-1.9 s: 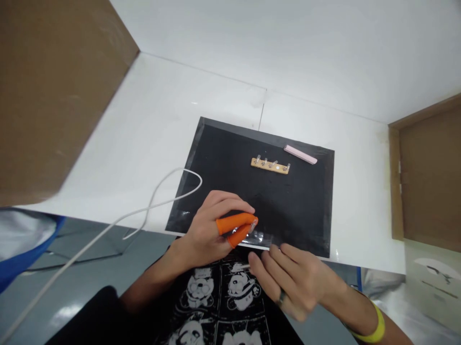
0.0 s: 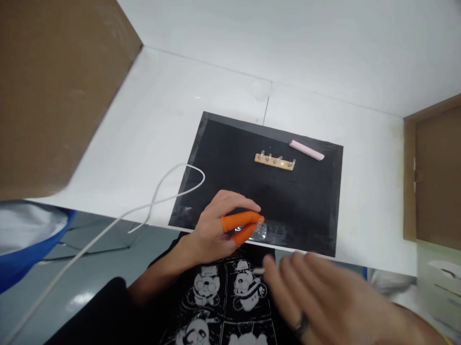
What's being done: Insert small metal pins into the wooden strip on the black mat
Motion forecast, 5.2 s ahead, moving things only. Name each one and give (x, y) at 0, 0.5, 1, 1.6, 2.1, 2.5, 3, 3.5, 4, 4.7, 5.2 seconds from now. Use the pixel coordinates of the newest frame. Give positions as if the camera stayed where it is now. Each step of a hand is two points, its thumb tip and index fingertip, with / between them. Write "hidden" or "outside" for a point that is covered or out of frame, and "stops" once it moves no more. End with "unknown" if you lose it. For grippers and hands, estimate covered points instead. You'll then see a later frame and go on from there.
metal nail clipper: (259, 271) (257, 287) (248, 299) (287, 228) (282, 241) (260, 313) (250, 301) (252, 297) (258, 302) (298, 267) (261, 317)
metal pin with clear nail tip: (259, 225) (258, 226) (259, 226) (259, 223) (259, 224) (264, 228) (263, 226) (263, 226) (264, 226) (264, 228) (246, 247)
left hand: (257, 219)/(261, 215) (258, 219)/(261, 216) (258, 219)/(261, 216) (258, 218)/(261, 217) (260, 222)/(263, 222) (265, 225)/(267, 224) (260, 221)/(264, 220) (262, 222)/(265, 222) (262, 221)/(266, 221) (263, 225)/(267, 223) (248, 242)/(250, 241)
right hand: (305, 289)/(280, 260) (301, 287)/(284, 269) (302, 291)/(275, 273) (294, 290)/(274, 258) (271, 308)/(274, 284) (291, 295)/(276, 279) (281, 290)/(267, 270) (285, 288)/(270, 269) (280, 293)/(272, 275) (272, 318)/(274, 291) (288, 336)/(275, 316)

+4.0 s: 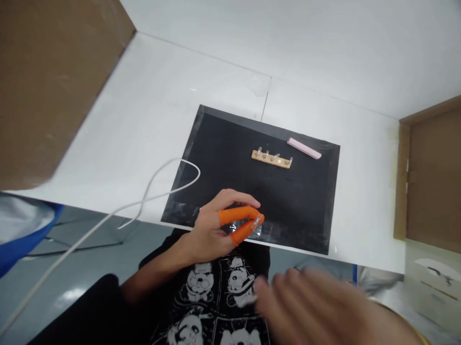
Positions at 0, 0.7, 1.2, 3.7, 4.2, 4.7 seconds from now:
metal nail clipper: (248, 299) (290, 264) (251, 314) (274, 307) (258, 333) (289, 273)
metal pin with clear nail tip: (257, 222) (257, 224) (238, 244) (279, 234) (277, 239) (277, 241)
left hand: (256, 218)/(259, 217) (256, 222)/(260, 219) (241, 238)/(242, 238) (282, 231)/(285, 229) (280, 236)/(282, 234) (278, 240)/(281, 239)
right hand: (270, 290)/(264, 272) (262, 314)/(265, 288) (277, 333)/(265, 312) (334, 314)/(292, 292) (307, 308)/(289, 298) unknown

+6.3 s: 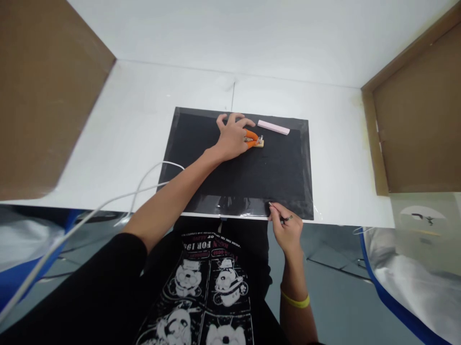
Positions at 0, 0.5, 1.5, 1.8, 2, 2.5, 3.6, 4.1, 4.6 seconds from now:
left hand: (255, 142)/(254, 142) (253, 141)/(255, 137) (256, 145)/(258, 145) (255, 146)/(255, 148) (254, 147)/(250, 148) (254, 153)/(256, 154) (256, 148)/(259, 146) (253, 152)/(252, 157) (255, 158)/(252, 163)

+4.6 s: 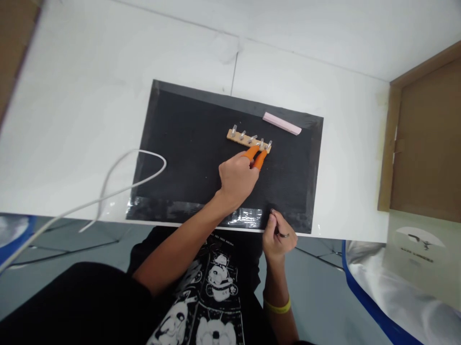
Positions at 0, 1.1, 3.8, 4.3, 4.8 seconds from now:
metal nail clipper: (271, 212) (271, 212) (226, 162) (264, 156) (212, 138)
wooden strip: (249, 141) (246, 138) (238, 138) stops
left hand: (254, 159)/(251, 164) (250, 149)/(249, 151) (183, 278)/(244, 215) unknown
right hand: (271, 216)/(272, 211) (271, 217)/(272, 211) (230, 167)/(225, 168) (260, 165)/(257, 160) (214, 146)/(203, 145)

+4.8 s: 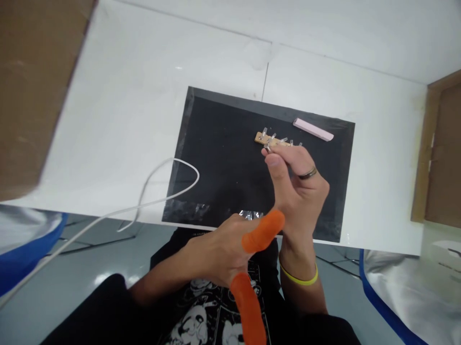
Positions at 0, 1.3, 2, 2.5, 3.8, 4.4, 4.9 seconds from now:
metal nail clipper: (269, 149) (333, 158) (345, 162) (338, 171) (282, 161) (287, 162) (336, 177)
left hand: (265, 276)/(249, 257) (275, 280)/(295, 212) (287, 280)/(313, 226) (267, 247)/(285, 193) (271, 266)/(254, 253) (280, 258)/(268, 240) (244, 168)/(240, 147)
right hand: (269, 156)/(260, 155) (332, 161)/(312, 163) (340, 165)/(318, 163) (331, 177)/(319, 175) (285, 171)/(277, 166) (289, 171)/(280, 166) (333, 181)/(327, 179)

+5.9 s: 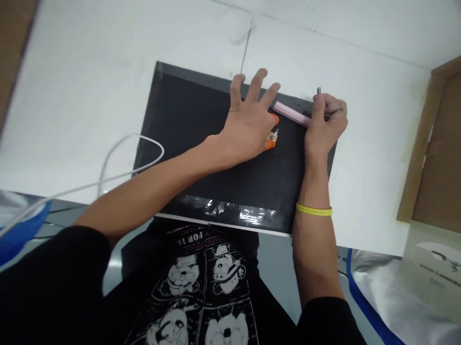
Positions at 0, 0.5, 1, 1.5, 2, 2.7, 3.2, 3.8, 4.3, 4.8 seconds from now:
metal nail clipper: (319, 92) (316, 91) (315, 92) (314, 93) (312, 93) (310, 97) (309, 99) (311, 101) (315, 89) hidden
metal pin with clear nail tip: (275, 135) hidden hidden hidden hidden (224, 161) (227, 163) (246, 148) (261, 161) (261, 155)
wooden strip: (268, 137) (274, 135) (249, 132) (252, 130) stops
left hand: (273, 136)/(270, 129) (276, 131)/(271, 135) (276, 133)/(291, 129) (287, 147)/(294, 144) (236, 167)/(229, 178) (220, 166)/(222, 165) (219, 162)/(224, 160) (244, 148)/(242, 152) (256, 161)/(249, 165) (256, 155)/(255, 162)
right hand: (322, 97)/(314, 98) (321, 96)/(312, 98) (319, 98)/(311, 99) (316, 99)/(310, 100) (317, 98)/(309, 101) (314, 99)/(308, 104) (312, 104)/(308, 107) (313, 105)/(308, 111) (298, 117)/(290, 120) unknown

